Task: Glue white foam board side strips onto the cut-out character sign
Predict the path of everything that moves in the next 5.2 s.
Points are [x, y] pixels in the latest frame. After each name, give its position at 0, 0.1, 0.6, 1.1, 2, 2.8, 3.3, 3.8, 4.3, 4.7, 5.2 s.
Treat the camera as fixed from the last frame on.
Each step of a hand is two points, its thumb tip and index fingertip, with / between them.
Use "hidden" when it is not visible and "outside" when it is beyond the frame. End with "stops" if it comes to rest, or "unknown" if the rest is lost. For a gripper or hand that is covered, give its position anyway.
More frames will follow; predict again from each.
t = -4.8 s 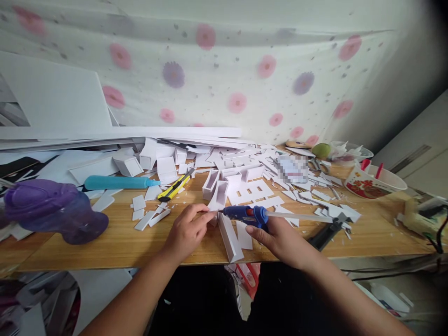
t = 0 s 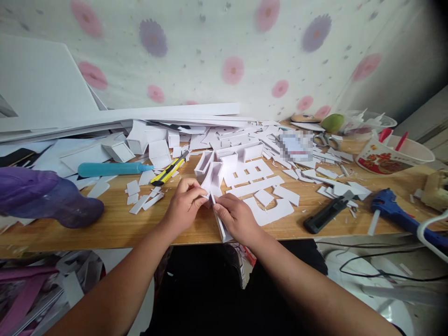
blue hot glue gun: [389, 204] [389, 204] [389, 204] [389, 204] [389, 204] [389, 204] [389, 204] [381, 197] [382, 203] [275, 192] [249, 191]
left hand: [203, 195]/[207, 197] [204, 195]/[206, 198] [203, 200]/[201, 205] [205, 199]/[203, 205] [204, 199]/[203, 204] [203, 199]/[207, 199] [204, 208]/[214, 197] unknown
right hand: [214, 205]/[210, 211] [215, 205]/[210, 210] [215, 205]/[211, 213] [215, 206]/[210, 209] [214, 207]/[208, 196] [215, 207]/[207, 196] [212, 208]/[207, 200] [371, 207]/[363, 184] [363, 206]/[365, 204] [254, 198]/[259, 199] [237, 198]/[244, 200]

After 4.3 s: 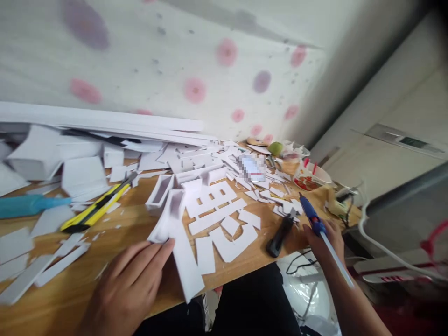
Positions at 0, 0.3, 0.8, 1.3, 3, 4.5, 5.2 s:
blue hot glue gun: [313, 217] [244, 225] [220, 228] [218, 229] [311, 214] [317, 224] [317, 224]
left hand: [157, 262]/[177, 244] [155, 265]/[174, 246] [157, 266]/[173, 245] [157, 266]/[173, 246] [148, 265]/[176, 243] [160, 251]/[157, 253] [160, 252]/[149, 266]
right hand: [305, 224]/[305, 220] [226, 240]/[229, 237] [207, 243]/[214, 245] [206, 243]/[216, 247] [323, 225]/[322, 214] [175, 261]/[167, 248] [176, 261]/[166, 252]

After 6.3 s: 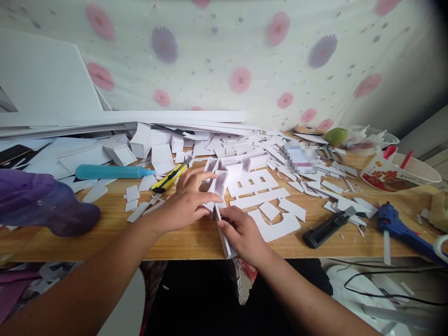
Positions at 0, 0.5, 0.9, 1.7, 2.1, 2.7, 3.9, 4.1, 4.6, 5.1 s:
left hand: [207, 204]/[220, 203] [205, 204]/[216, 209] [206, 208]/[218, 208] [205, 207]/[222, 199] [208, 209]/[205, 199] [209, 211]/[206, 206] [206, 207]/[203, 201] [206, 208]/[205, 207] [205, 214]/[210, 210] [198, 217]/[214, 207]
right hand: [218, 221]/[212, 217] [219, 220]/[213, 216] [220, 220]/[214, 218] [219, 221]/[214, 219] [220, 221]/[214, 208] stops

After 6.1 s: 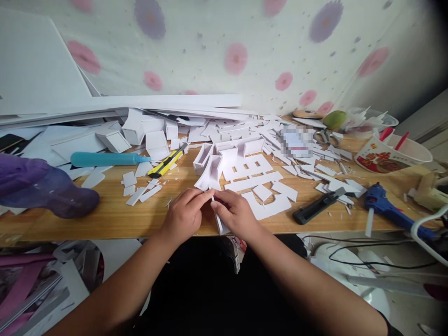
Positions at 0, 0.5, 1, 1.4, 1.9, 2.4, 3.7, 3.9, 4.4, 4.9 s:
right hand: [212, 202]/[206, 194] [228, 228]/[224, 228] [225, 233]/[223, 236] stops

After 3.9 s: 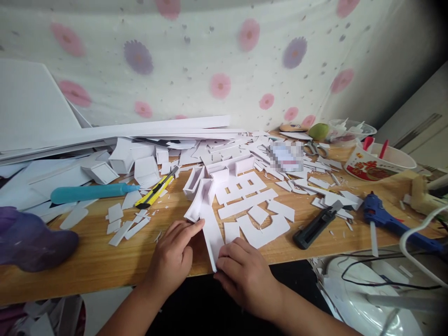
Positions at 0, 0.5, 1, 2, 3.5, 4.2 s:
left hand: [181, 240]/[205, 221] [181, 242]/[205, 222] [181, 243]/[204, 223] [191, 228]/[186, 210] [192, 226]/[190, 234] [191, 224]/[194, 232]
right hand: [218, 273]/[217, 271] [219, 272]/[218, 274] [220, 271]/[218, 274] [226, 279]/[221, 270] [199, 252]/[197, 221] [194, 256]/[192, 227]

